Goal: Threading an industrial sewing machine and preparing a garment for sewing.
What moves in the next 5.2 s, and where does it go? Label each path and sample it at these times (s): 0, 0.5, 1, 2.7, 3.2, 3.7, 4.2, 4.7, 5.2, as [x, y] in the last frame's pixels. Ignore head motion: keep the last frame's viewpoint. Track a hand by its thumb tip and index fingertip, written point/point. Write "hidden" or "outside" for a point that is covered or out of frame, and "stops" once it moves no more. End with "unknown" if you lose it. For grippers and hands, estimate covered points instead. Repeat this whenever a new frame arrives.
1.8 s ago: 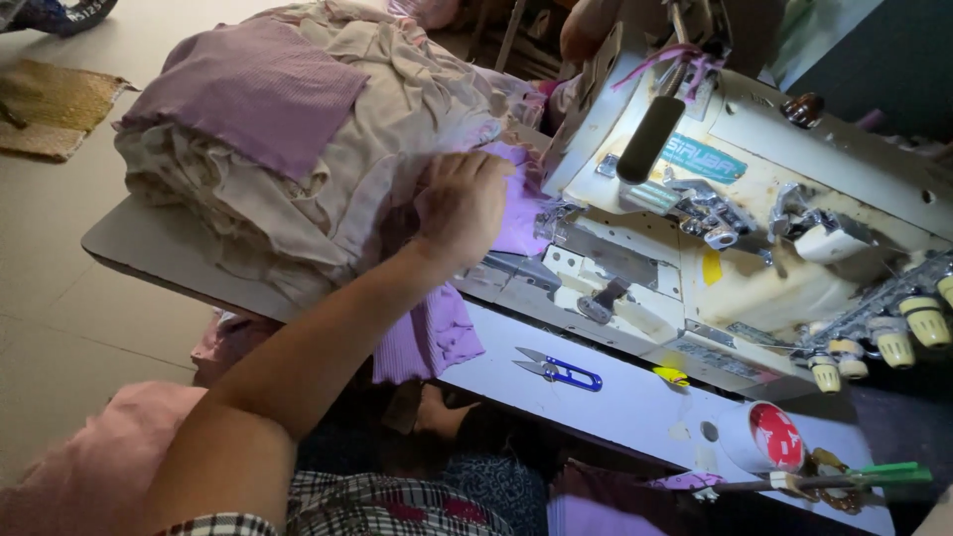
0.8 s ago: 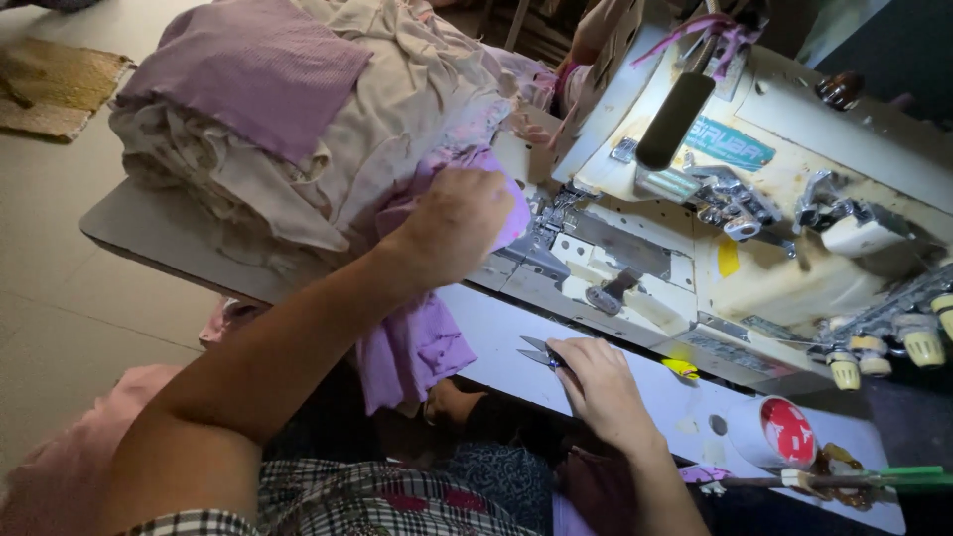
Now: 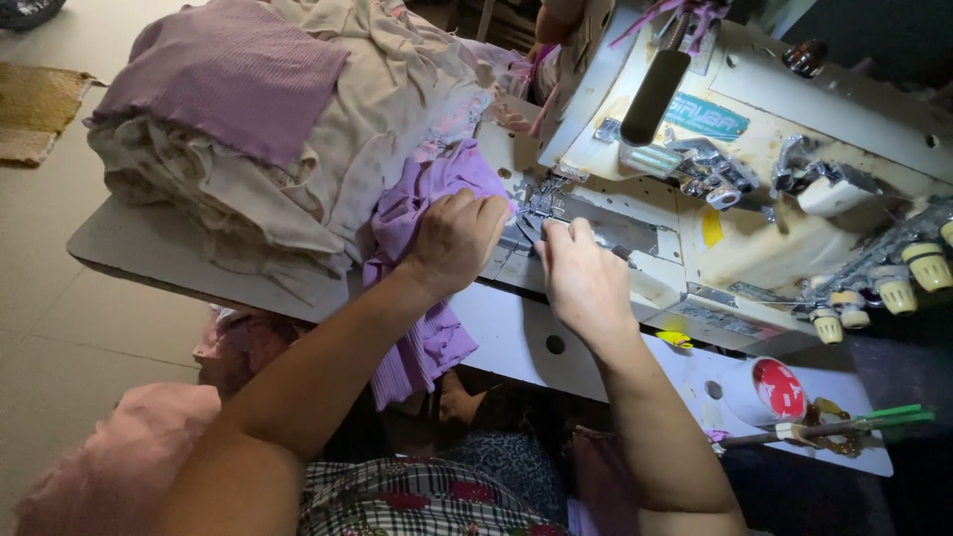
blue thread snips: [535, 234] [529, 233] [601, 325] [638, 370] stops
purple ribbed garment: [424, 268] [430, 265] [447, 305] outside outside stops
purple ribbed garment: [226, 80] [226, 80] [226, 80] [226, 80] [226, 80] [228, 86] [428, 402] [422, 306] [389, 315]
left hand: [496, 203]/[487, 227] [494, 206]/[490, 227] [500, 322]/[506, 328] [731, 432]/[785, 417] [498, 291]/[520, 284] [286, 69]/[280, 92] [477, 206]/[485, 215] [416, 237]/[410, 228] [517, 329]/[502, 321]
right hand: [540, 244]/[549, 229] [532, 240]/[536, 226] [597, 334]/[600, 312] unknown

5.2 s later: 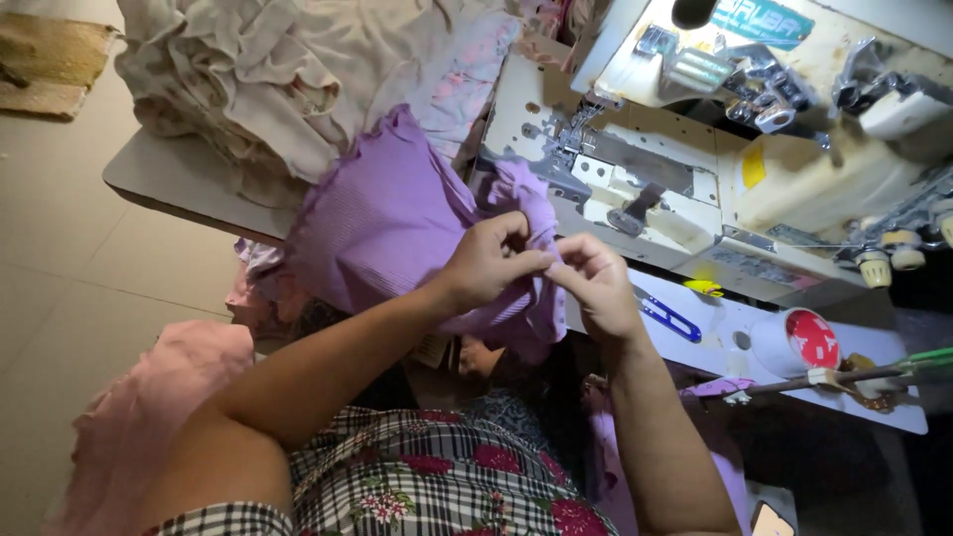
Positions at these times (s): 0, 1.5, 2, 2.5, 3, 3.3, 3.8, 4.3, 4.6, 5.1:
purple ribbed garment: [417, 238] [361, 116] [417, 187] [450, 185] [488, 157] [488, 155] [477, 164] [460, 172] [468, 137] [473, 151]
left hand: [546, 256]/[530, 248] [520, 57]/[506, 88] [553, 98]/[558, 106] [541, 116]/[532, 127] [581, 86]/[561, 97] [581, 87]/[556, 98] [570, 96]/[555, 101] [529, 158]/[510, 132] [591, 207]/[561, 212] [542, 243]/[569, 175]
right hand: [543, 267]/[547, 251] [504, 162]/[504, 154] [553, 208]/[531, 169] [558, 200]/[559, 194] [575, 167]/[576, 167] [575, 162]/[574, 163] [559, 170]/[561, 167] [562, 169]/[561, 165] [553, 185]/[551, 179] [561, 204]/[550, 201]

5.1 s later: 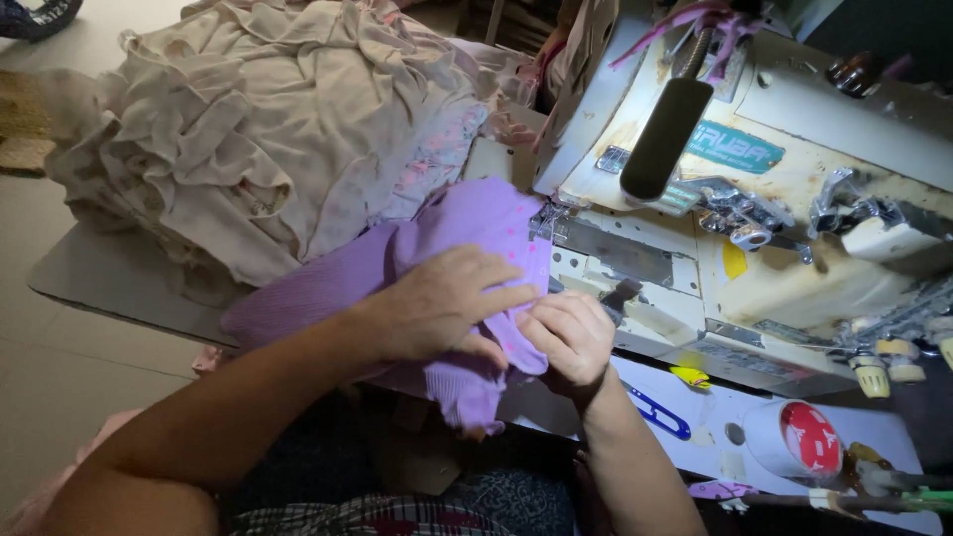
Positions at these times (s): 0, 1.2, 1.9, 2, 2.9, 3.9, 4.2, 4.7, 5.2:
purple ribbed garment: [424, 275] [448, 277] [436, 268] [436, 269] [431, 263] [434, 304] [433, 303] [443, 291] [444, 279]
left hand: [504, 371]/[534, 294] [496, 289]/[469, 270] [489, 273]/[490, 278] [489, 271]/[492, 274] [520, 310]/[538, 332] [485, 283]/[496, 280] [492, 248]/[497, 257] [501, 220]/[506, 219] [514, 298]/[518, 340]
right hand: [524, 329]/[513, 322] [532, 277]/[527, 255] [519, 328]/[520, 317] [517, 325]/[522, 310] [512, 293]/[519, 277] [507, 331]/[514, 311] [519, 296]/[526, 289] [520, 273]/[527, 268] [520, 283]/[513, 277]

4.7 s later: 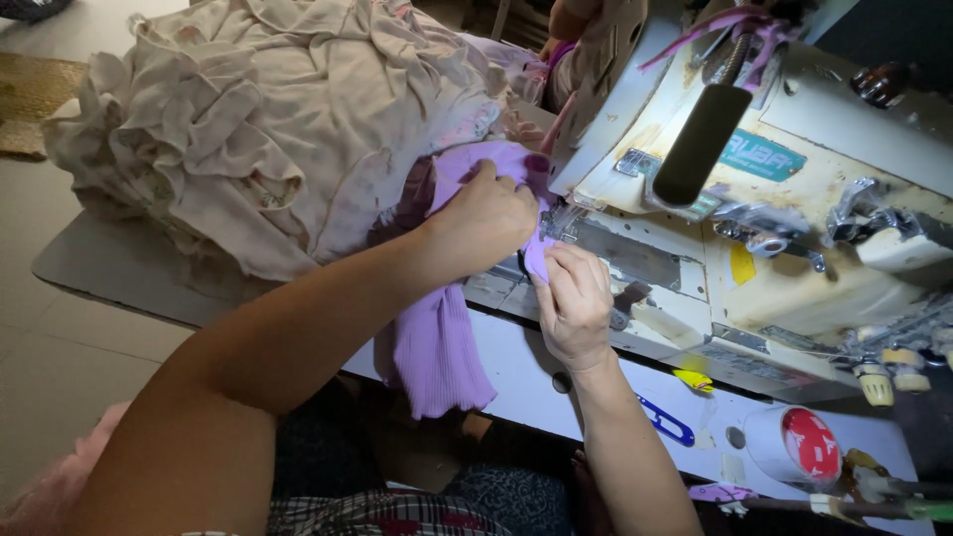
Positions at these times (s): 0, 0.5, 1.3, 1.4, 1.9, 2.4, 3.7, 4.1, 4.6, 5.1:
blue thread snips: [663, 420] [663, 420] [663, 420] [663, 420] [663, 420] [663, 420] [663, 420] [645, 418] [607, 327] [587, 312]
purple ribbed garment: [454, 283] [461, 269] [468, 285] [469, 271] [460, 245] [491, 288] [468, 247] [466, 245] [463, 255] [462, 260]
left hand: [513, 213]/[519, 213] [534, 289]/[538, 330] [516, 228]/[507, 217] [514, 212]/[510, 206] [482, 205]/[461, 165] [556, 302]/[541, 285] [533, 256]/[534, 247] [527, 260]/[555, 250] [549, 232]/[531, 239] [529, 204]/[525, 194]
right hand: [534, 266]/[540, 261] [534, 276]/[527, 270] [523, 313]/[535, 295] [530, 291]/[538, 277] [550, 264]/[540, 256] [543, 317]/[540, 309] [555, 288]/[575, 254] [644, 430]/[643, 403] [573, 330]/[588, 295] [552, 310]/[564, 275]

